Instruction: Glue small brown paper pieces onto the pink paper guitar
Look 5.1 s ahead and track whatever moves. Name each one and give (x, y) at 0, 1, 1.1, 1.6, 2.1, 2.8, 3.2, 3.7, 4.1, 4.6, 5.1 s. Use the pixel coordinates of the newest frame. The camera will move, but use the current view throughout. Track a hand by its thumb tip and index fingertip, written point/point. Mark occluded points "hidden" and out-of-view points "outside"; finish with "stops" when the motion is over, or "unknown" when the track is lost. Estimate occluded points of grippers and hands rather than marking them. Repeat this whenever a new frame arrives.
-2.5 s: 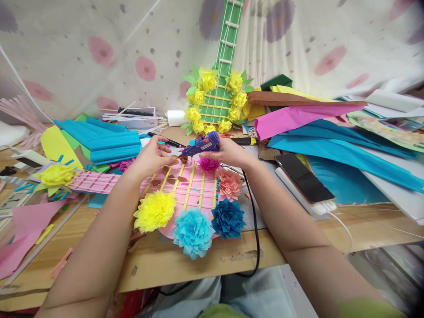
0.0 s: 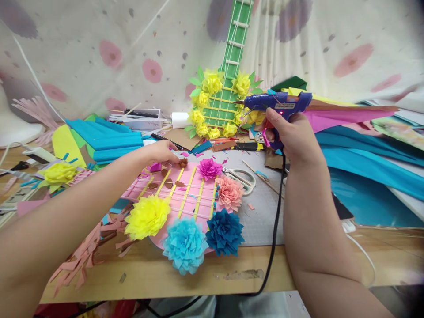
blue hot glue gun: (281, 103) (274, 106) (274, 106) (272, 106) (271, 107) (248, 121) (241, 124) (239, 125) (232, 123) (206, 139) (202, 139)
small brown paper petal: (180, 185) (180, 185) (180, 185) (180, 185) (180, 185) (180, 185) (181, 183) (178, 173) (175, 165) (186, 162) (189, 163)
left hand: (183, 166)/(183, 151) (183, 153)/(182, 153) (183, 152)/(183, 154) (184, 148)/(184, 155) (186, 146)/(188, 156) (175, 173)/(172, 168) (178, 185)/(182, 183) (179, 184)/(186, 174) (184, 166)/(175, 159) (197, 169)/(186, 163) (201, 164)/(192, 166)
right hand: (263, 110)/(271, 121) (257, 112)/(262, 127) (257, 110)/(262, 126) (256, 111)/(260, 122) (256, 112)/(259, 125) (237, 127)/(245, 136) (231, 132)/(242, 138) (229, 133)/(238, 136) (218, 133)/(224, 133) (192, 165)/(196, 148) (197, 166)/(197, 148)

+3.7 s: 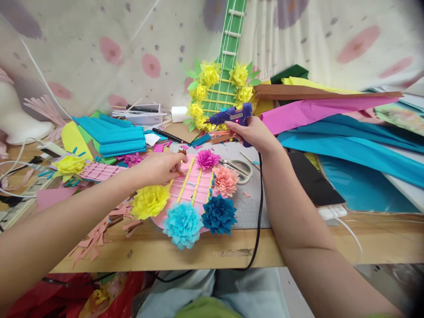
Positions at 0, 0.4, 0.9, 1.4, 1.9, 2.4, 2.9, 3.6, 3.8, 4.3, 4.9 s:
blue hot glue gun: (233, 116) (227, 114) (201, 130) (198, 130) (196, 134) (196, 133) (201, 128) (200, 128) (215, 119) (205, 139) (204, 139)
small brown paper petal: (176, 164) (173, 156) (183, 152) (187, 154) (192, 159) (191, 158) (191, 154) (192, 154) (183, 152) stops
left hand: (178, 173)/(185, 165) (181, 156)/(174, 150) (194, 158)/(184, 154) (197, 153)/(190, 156) (199, 169)/(194, 161) (198, 165)/(193, 164) (196, 158)/(193, 157) (199, 160)/(192, 159) (188, 155)/(182, 156) (181, 150)/(174, 151) (181, 151)/(175, 153)
right hand: (224, 123)/(233, 127) (213, 124)/(220, 124) (188, 155)/(193, 139) (194, 157)/(195, 139) (196, 161)/(196, 145) (194, 157)/(193, 139) (195, 154)/(196, 136) (194, 150)/(197, 137) (203, 133)/(208, 135) (200, 151)/(199, 145) (198, 151)/(198, 147)

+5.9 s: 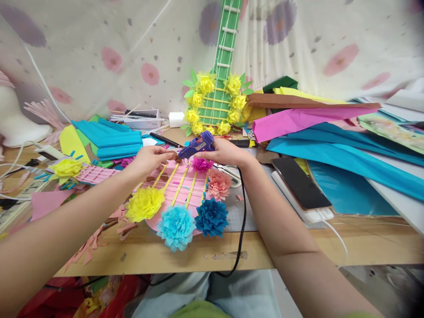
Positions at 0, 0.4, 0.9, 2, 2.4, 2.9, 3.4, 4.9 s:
blue hot glue gun: (199, 144) (203, 141) (201, 143) (232, 144) stops
small brown paper petal: (177, 159) (176, 158) (176, 158) (162, 155) (166, 161) (174, 161) stops
left hand: (181, 155)/(173, 156) (180, 157)/(173, 158) (179, 159)/(174, 159) (168, 156)/(161, 152) (172, 161)/(165, 161) (175, 167)/(173, 164) (173, 166)/(175, 165) (174, 163)/(169, 155)
right hand: (193, 157)/(197, 155) (197, 152)/(200, 151) (196, 154)/(197, 150) (227, 154)/(228, 147) stops

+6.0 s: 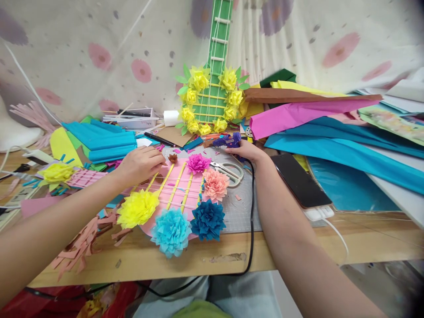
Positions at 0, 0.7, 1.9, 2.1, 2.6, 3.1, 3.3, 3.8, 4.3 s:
left hand: (163, 163)/(163, 168) (168, 161)/(167, 167) (171, 160)/(174, 153) (171, 161)/(172, 151) (173, 164)/(164, 149) (173, 163)/(164, 149) (172, 163)/(164, 149) (173, 165)/(167, 149) (177, 164)/(169, 149)

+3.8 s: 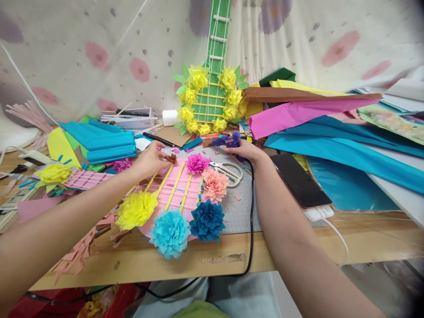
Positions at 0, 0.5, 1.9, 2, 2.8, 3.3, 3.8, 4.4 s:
left hand: (172, 165)/(166, 150) (176, 165)/(168, 149) (176, 165)/(175, 150) (176, 164)/(175, 149) (116, 112)/(114, 105) (152, 168)/(144, 166) unknown

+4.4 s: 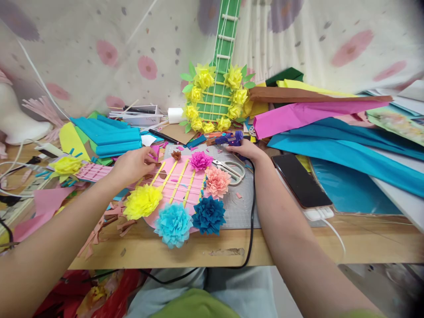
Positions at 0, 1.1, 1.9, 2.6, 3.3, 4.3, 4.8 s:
small brown paper petal: (163, 175) (163, 175) (163, 175) (163, 175) (163, 175) (163, 175) (159, 163)
left hand: (154, 165)/(156, 160) (154, 174)/(153, 163) (154, 170)/(147, 164) (168, 162)/(160, 150) (164, 165)/(162, 156) (160, 162)/(161, 154) (166, 162)/(163, 154)
right hand: (225, 149)/(230, 149) (225, 148)/(230, 150) (225, 149)/(229, 148) (225, 150)/(229, 148) (231, 146)/(246, 129) (176, 166)/(178, 162) (164, 165)/(167, 156)

